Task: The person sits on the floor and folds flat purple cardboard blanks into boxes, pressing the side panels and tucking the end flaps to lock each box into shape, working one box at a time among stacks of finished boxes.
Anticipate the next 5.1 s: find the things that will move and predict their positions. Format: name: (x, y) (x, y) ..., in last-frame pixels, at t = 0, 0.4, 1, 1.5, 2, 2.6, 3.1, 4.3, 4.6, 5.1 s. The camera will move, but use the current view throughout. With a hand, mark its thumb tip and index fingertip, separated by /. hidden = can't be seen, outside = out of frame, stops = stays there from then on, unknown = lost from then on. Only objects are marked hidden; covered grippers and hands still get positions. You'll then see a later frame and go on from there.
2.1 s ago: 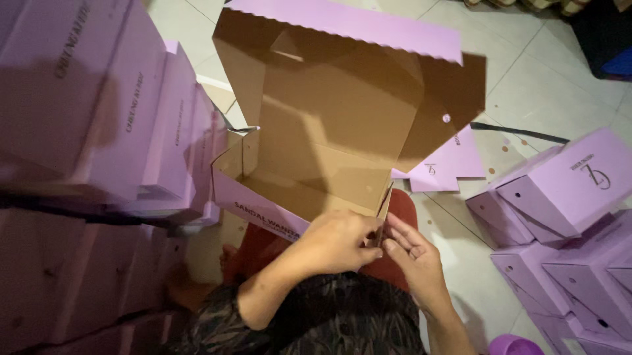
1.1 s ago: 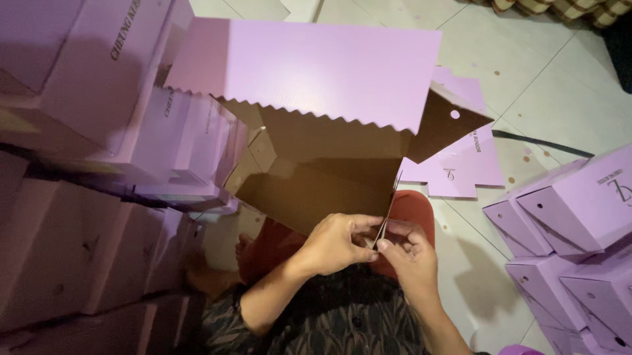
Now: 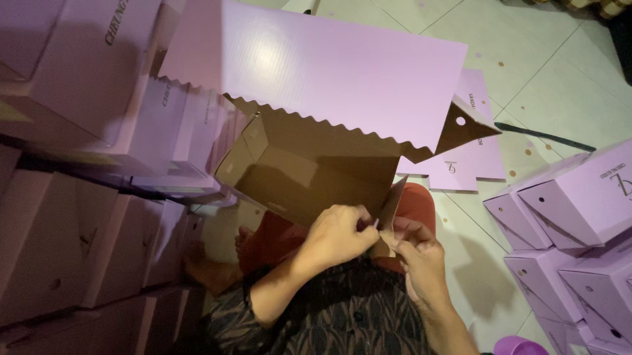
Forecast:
purple cardboard box with scalloped lid: (324, 133) (323, 134) (321, 133) (321, 134) (321, 135) (321, 135) (321, 132) (314, 140) (314, 148) (312, 148)
left hand: (373, 232)/(365, 226) (375, 240)/(363, 234) (369, 233)/(355, 234) (366, 233)/(354, 235) (364, 228)/(355, 228) (364, 229)/(357, 230) (365, 229)/(356, 230) (364, 230)/(352, 230) (360, 231)/(354, 235) (356, 234)/(349, 238)
right hand: (395, 242)/(396, 223) (394, 242)/(392, 224) (389, 239)/(389, 233) (387, 244)/(385, 236) (382, 242)/(388, 234) (380, 242)/(389, 230) (377, 240)/(386, 229) (368, 238)/(376, 224) (365, 242)/(368, 235) (365, 242)/(366, 231)

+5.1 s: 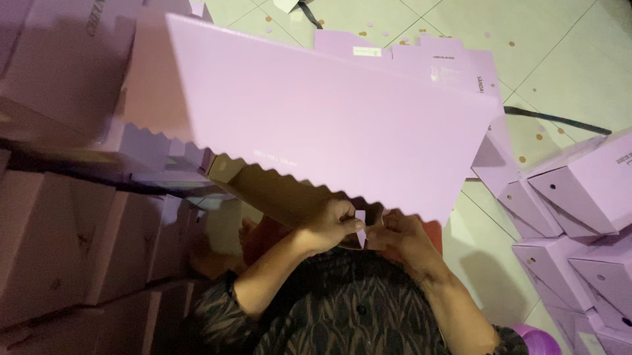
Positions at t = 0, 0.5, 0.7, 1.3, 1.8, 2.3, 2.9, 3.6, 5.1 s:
purple cardboard box with scalloped lid: (314, 138) (315, 132) (315, 130) (318, 122) (319, 119) (318, 119) (328, 102) (327, 110) (331, 103)
left hand: (360, 224)/(354, 228) (365, 224)/(360, 222) (371, 223)/(362, 221) (367, 222)/(356, 216) (362, 218)/(356, 218) (366, 219)/(358, 213) (352, 215)/(351, 210) (344, 211)/(352, 189) (352, 211)/(353, 208)
right hand: (370, 232)/(370, 221) (370, 230)/(377, 212) (371, 227)/(378, 211) (374, 222)/(381, 215) (372, 224)/(378, 212) (376, 224)/(379, 214) (361, 221)/(361, 230) (359, 217)/(355, 222) (366, 221)/(359, 218)

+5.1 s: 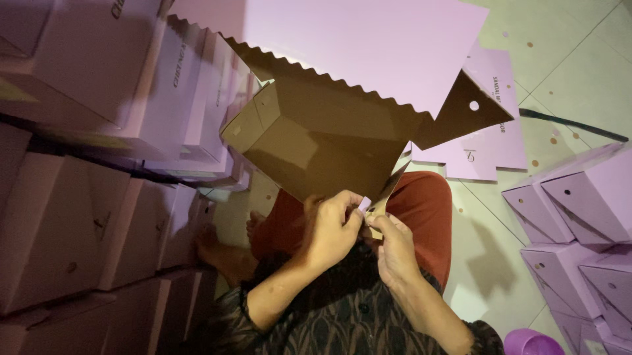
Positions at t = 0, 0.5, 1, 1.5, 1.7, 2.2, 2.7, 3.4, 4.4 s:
purple cardboard box with scalloped lid: (344, 99) (344, 98) (343, 105) (341, 94) (342, 94) (341, 97) (338, 97) (376, 94) (424, 113)
left hand: (360, 208)/(361, 205) (363, 208)/(363, 204) (359, 203)/(351, 206) (360, 197)/(354, 200) (361, 197)/(355, 198) (359, 198)/(354, 199) (356, 194)/(355, 198) (367, 226)/(372, 198) (360, 228)/(358, 213)
right hand: (373, 218)/(366, 215) (376, 213)/(371, 213) (369, 217)/(361, 216) (363, 217)/(361, 219) (362, 215)/(359, 216) (362, 214)/(359, 216) (360, 211)/(358, 216) (386, 202)/(393, 198) (365, 220)/(367, 217)

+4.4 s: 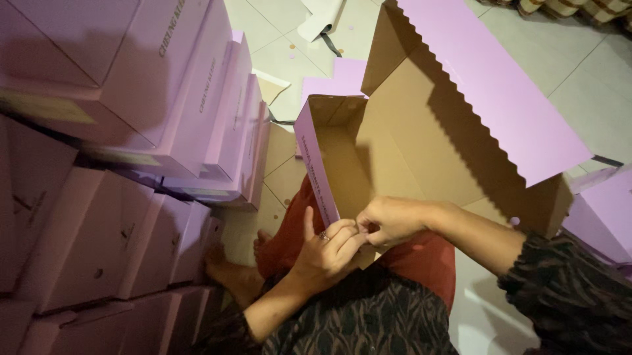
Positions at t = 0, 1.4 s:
purple cardboard box with scalloped lid: (425, 138) (446, 172)
left hand: (365, 249)/(363, 233) (363, 268)/(364, 263)
right hand: (370, 241)/(371, 238) (378, 257)/(383, 256)

